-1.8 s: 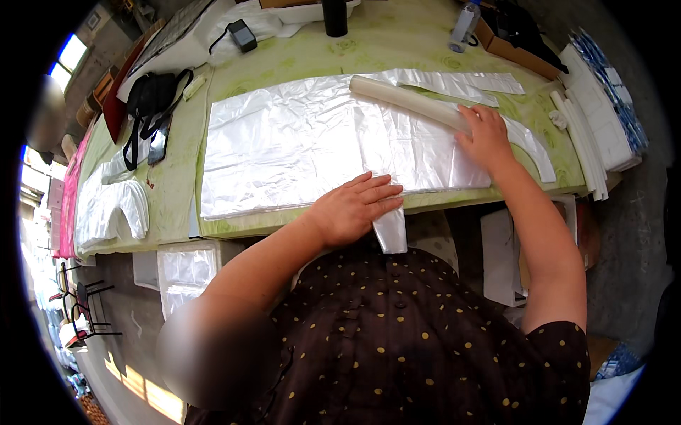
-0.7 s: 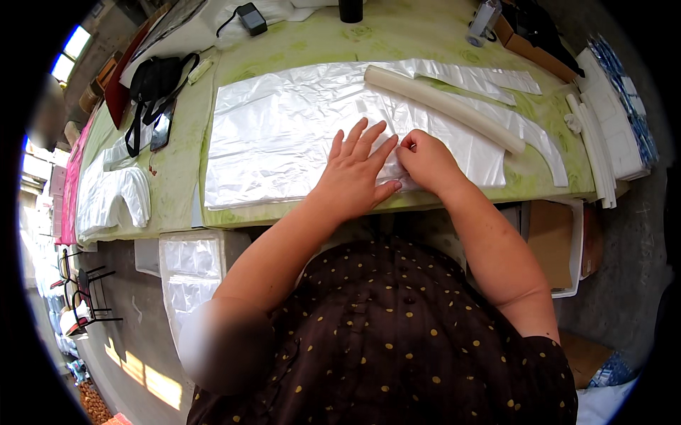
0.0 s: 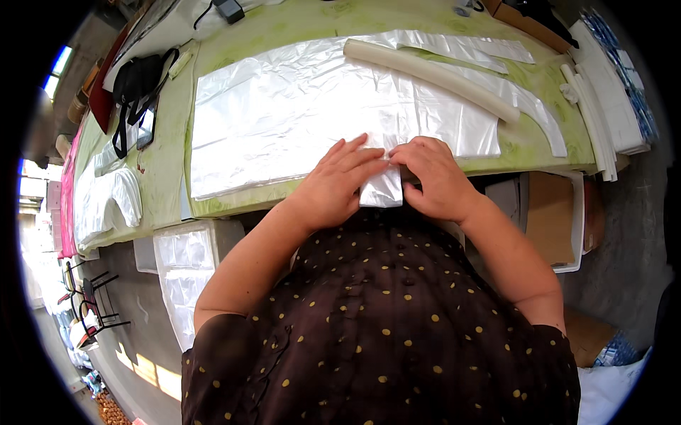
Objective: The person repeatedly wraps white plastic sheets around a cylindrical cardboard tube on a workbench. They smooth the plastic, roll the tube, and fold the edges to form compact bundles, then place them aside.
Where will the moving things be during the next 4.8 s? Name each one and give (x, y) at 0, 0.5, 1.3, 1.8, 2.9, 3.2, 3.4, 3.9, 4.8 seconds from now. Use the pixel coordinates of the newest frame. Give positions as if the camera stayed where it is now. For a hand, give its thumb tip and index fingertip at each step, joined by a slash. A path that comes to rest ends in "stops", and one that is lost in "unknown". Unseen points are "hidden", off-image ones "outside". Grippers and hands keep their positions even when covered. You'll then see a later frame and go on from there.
cardboard tube: (434, 73) (434, 73) (434, 73) (434, 73) (434, 73) (434, 73) (434, 73) (434, 73) (425, 109)
white plastic sheet: (381, 175) (382, 131) (380, 136) (375, 207) (362, 207) (195, 220) (161, 246) (180, 246) hidden
left hand: (352, 188)/(384, 161) (361, 151)/(353, 125) (375, 218)/(371, 198) (369, 197)/(374, 192) (346, 218)/(339, 217) (188, 231)/(184, 225) (153, 249)/(150, 244) (169, 247)/(162, 246) (344, 140)/(347, 111)
right hand: (410, 183)/(399, 165) (401, 145)/(404, 122) (393, 146)/(392, 121) (382, 200)/(386, 183) (374, 188)/(377, 179) (378, 197)/(376, 190) (373, 201)/(371, 194) (399, 182)/(397, 177) (443, 160)/(448, 121)

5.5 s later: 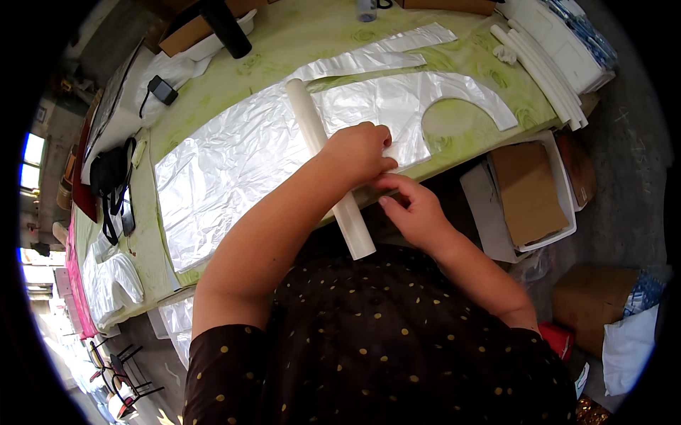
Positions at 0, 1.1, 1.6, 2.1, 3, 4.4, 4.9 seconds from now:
cardboard tube: (327, 165) (327, 165) (327, 165) (327, 165) (324, 167) (298, 180) (300, 181)
white plastic sheet: (367, 115) (382, 93) (298, 152) (290, 133) (308, 142) (328, 145) (343, 136)
left hand: (387, 156)/(382, 143) (365, 67)/(362, 64) (199, 171)/(191, 165) (277, 168)/(277, 149) (255, 150)/(254, 145) (286, 180)/(288, 167) (287, 182)/(287, 170)
right hand: (383, 202)/(377, 185) (433, 97)/(439, 66) (451, 87)/(458, 74) (358, 186)/(348, 172) (345, 204)/(333, 198) (287, 136)/(279, 112) (458, 38)/(476, 32)

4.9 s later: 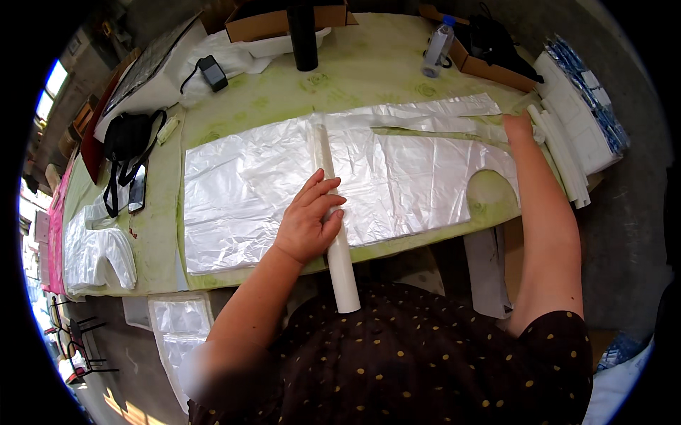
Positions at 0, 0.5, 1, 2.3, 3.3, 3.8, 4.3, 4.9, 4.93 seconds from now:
cardboard tube: (334, 212) (336, 212) (332, 213) (191, 197) (298, 224) (354, 217) (362, 226) (448, 309) (449, 305)
white plastic sheet: (367, 175) (361, 178) (319, 187) (191, 195) (281, 204) (340, 198) (349, 209) (350, 202) (350, 203)
left hand: (337, 213)/(340, 202) (338, 210)/(342, 199) (316, 248)/(320, 230) (220, 231)/(189, 204) (311, 237)/(270, 206) (293, 154)/(263, 133) (301, 149)/(298, 153) (302, 144)/(293, 136) (299, 140)/(286, 129)
right hand: (498, 111)/(513, 108) (378, 155)/(389, 127) (318, 262)/(304, 240) (344, 310)/(336, 306) (336, 314)/(326, 249) (394, 296)/(382, 245) (414, 306)/(403, 252) (485, 352)/(481, 335) (485, 351)/(481, 333)

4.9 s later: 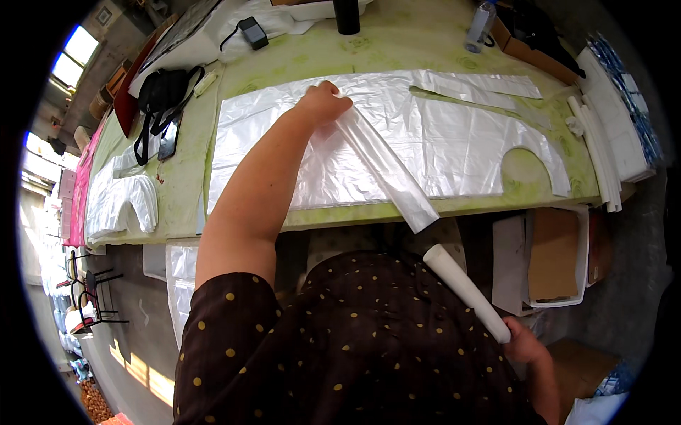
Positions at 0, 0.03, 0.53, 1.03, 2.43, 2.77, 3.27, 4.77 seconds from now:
cardboard tube: (468, 292) (470, 289) (424, 166) (432, 112) (441, 117) stops
white plastic sheet: (385, 165) (385, 165) (381, 190) (380, 183) (372, 162) (375, 160) (375, 187) (375, 206)
left hand: (343, 101)/(334, 93) (339, 97)/(327, 86) (374, 219)/(397, 191) (374, 219)/(398, 201) (364, 171)/(365, 153) (380, 192)/(381, 152) (370, 221)/(376, 172) (357, 205)/(371, 183)
right hand: (496, 347)/(496, 328) (497, 345)/(497, 326) (489, 212)/(490, 181) (463, 160)/(463, 129) (389, 170)/(394, 159) (387, 173)/(393, 164) (404, 199)/(391, 181) (397, 214)/(394, 188)

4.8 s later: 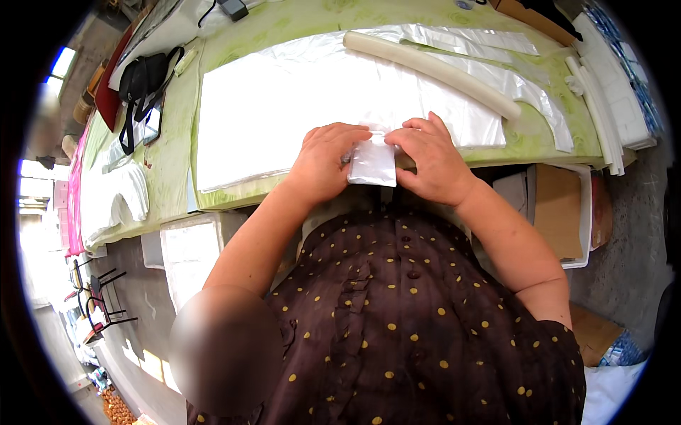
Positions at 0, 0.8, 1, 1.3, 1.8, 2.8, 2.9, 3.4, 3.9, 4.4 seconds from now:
white plastic sheet: (372, 161) (375, 121) (379, 123) (380, 122) (380, 119) (380, 117) (382, 116) (381, 126) stops
left hand: (353, 162)/(366, 138) (360, 133)/(355, 107) (382, 144)/(382, 110) (383, 144)/(381, 106) (381, 139)/(379, 101) (380, 137)/(378, 99) (382, 138)/(379, 100) (382, 141)/(379, 105) (380, 131)/(379, 105) (376, 130)/(379, 106)
right hand: (396, 169)/(391, 142) (392, 134)/(401, 138) (394, 133)/(398, 123) (391, 129)/(391, 102) (391, 127)/(390, 103) (388, 127)/(387, 103) (389, 127)/(388, 103) (394, 130)/(392, 125) (395, 125)/(396, 127) (391, 130)/(389, 108)

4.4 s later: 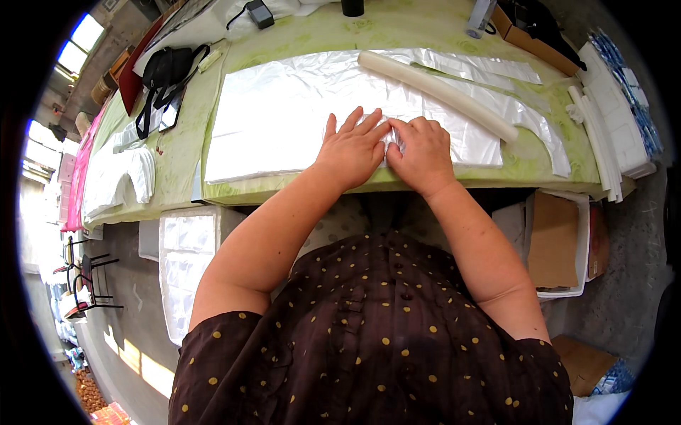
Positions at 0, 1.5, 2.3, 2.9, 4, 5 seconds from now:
cardboard tube: (441, 90) (441, 90) (441, 90) (441, 90) (417, 125) (418, 130)
white plastic sheet: (387, 140) (377, 220) (165, 222) (182, 233) hidden hidden
white plastic sheet: (340, 101) (340, 101) (340, 101) (340, 101) (340, 101) (445, 130)
left hand: (379, 145)/(385, 123) (373, 211)/(379, 201) (155, 225)/(147, 211) (174, 233)/(169, 223) (412, 153)/(417, 119) (468, 126)/(461, 121)
right hand: (394, 146)/(394, 125) (386, 214)/(390, 190) (382, 217)/(378, 203) (380, 220)/(375, 210) (426, 196)/(438, 157) (490, 164)/(493, 143)

